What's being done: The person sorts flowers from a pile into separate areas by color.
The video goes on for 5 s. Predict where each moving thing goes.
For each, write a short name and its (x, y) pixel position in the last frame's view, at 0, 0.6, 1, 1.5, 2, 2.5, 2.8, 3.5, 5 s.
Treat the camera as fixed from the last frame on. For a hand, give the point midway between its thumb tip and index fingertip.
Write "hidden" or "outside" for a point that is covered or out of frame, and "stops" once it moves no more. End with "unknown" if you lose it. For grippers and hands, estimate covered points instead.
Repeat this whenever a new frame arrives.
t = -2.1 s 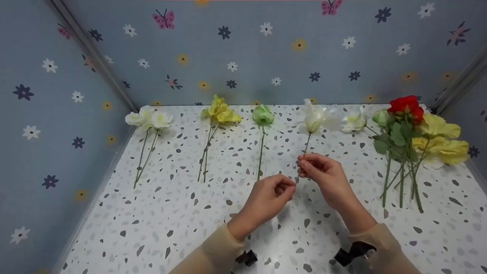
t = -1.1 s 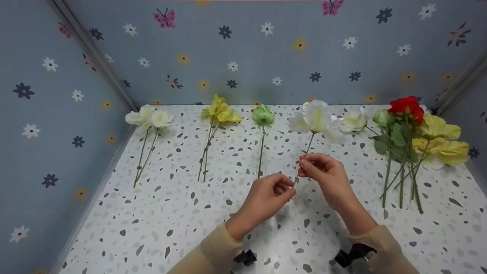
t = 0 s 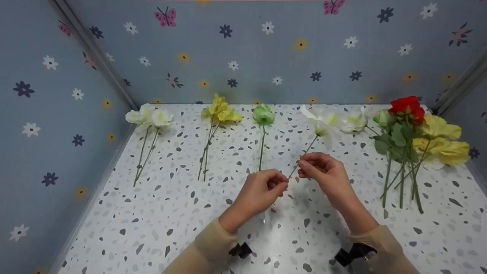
white flower: (320, 128) (197, 80) (153, 93) (156, 108) (159, 111) stops
red rose with leaves: (403, 132) (403, 132) (403, 132) (403, 132) (403, 132) (403, 133) (411, 132) (408, 128) (318, 124)
left hand: (281, 179) (182, 134) (142, 136) (141, 149) (145, 152) (151, 147) (166, 142) (211, 134) (301, 183)
right hand: (296, 158) (347, 146) (393, 150) (406, 156) (397, 158) (397, 163) (400, 164) (405, 148) (304, 154)

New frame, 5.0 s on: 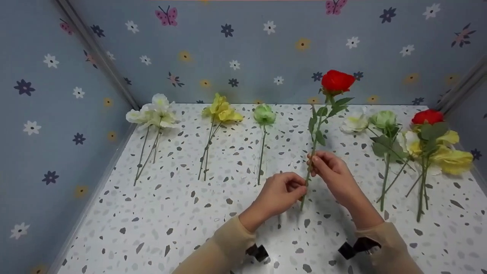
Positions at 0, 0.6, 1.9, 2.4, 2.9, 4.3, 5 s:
red rose with leaves: (320, 124) (316, 122) (316, 124) (313, 126) (300, 131) stops
yellow flower: (450, 160) (450, 160) (450, 160) (450, 160) (450, 160) (448, 151) (457, 134)
left hand: (301, 184) (300, 183) (298, 186) (295, 183) (289, 171) (295, 175) (290, 171)
right hand: (305, 154) (302, 152) (302, 156) (314, 152) (399, 149) (425, 163) (435, 149)

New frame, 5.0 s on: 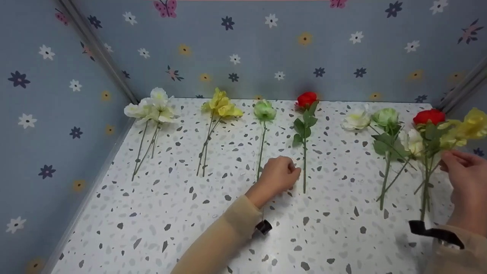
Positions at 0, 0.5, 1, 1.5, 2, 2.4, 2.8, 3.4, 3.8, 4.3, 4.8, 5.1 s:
yellow flower: (463, 133) (397, 112) (336, 120) (326, 119) (327, 119) (328, 122) (275, 94) (207, 92) (202, 118) stops
left hand: (290, 169) (293, 167) (306, 183) (302, 180) (301, 179) (293, 177) (254, 151) (202, 138) (194, 157) (200, 153) (207, 148) (211, 139)
right hand: (437, 148) (375, 131) (318, 143) (309, 148) (308, 149) (305, 151) (330, 144) (412, 152) (426, 163) (423, 167) (422, 164) (425, 156)

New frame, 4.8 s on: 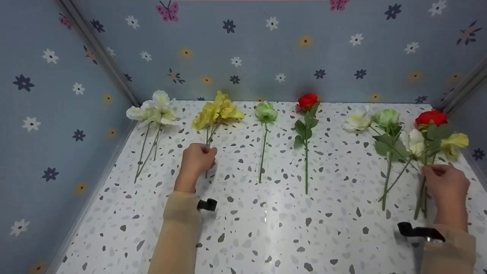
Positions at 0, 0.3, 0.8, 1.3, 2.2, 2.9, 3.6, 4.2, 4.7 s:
red rose with leaves: (430, 148) (436, 141) (412, 108) (329, 125) (326, 123) (329, 124) (318, 125) (296, 125) (300, 133)
left hand: (210, 150) (213, 141) (248, 138) (301, 175) (300, 192) (300, 190) (302, 190) (290, 172) (294, 176)
right hand: (423, 164) (427, 156) (388, 132) (317, 147) (308, 152) (309, 152) (309, 153) (402, 144) (444, 169)

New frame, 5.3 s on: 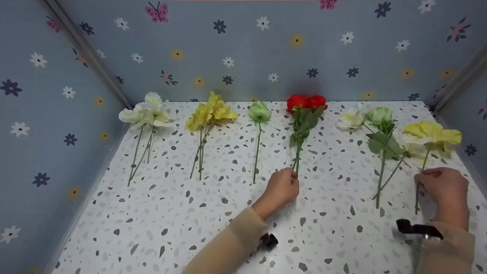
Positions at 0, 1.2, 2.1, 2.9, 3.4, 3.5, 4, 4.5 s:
yellow flower: (431, 137) (445, 113) (357, 91) (341, 98) (347, 100) (348, 100) (305, 74) (201, 72)
left hand: (291, 176) (287, 180) (291, 161) (307, 178) (304, 180) (302, 180) (267, 154) (200, 135)
right hand: (417, 172) (417, 149) (336, 139) (314, 148) (312, 150) (312, 150) (319, 150) (378, 146)

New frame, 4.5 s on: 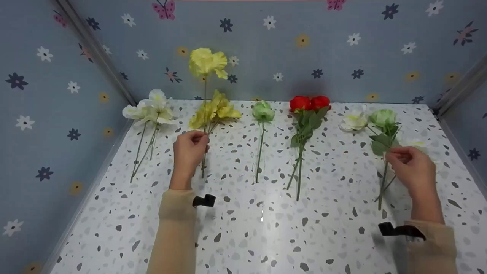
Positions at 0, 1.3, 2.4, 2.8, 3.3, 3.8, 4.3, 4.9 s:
yellow flower: (207, 70) (205, 100) stops
white flower: (355, 120) (355, 120) (347, 128) (362, 93) (352, 89) (328, 101) (340, 104) (327, 108)
left hand: (204, 132) (193, 150) (200, 146) (221, 141) (280, 156) (299, 173) stops
right hand: (381, 148) (392, 153) (380, 159) (371, 145) (325, 149) (306, 156) stops

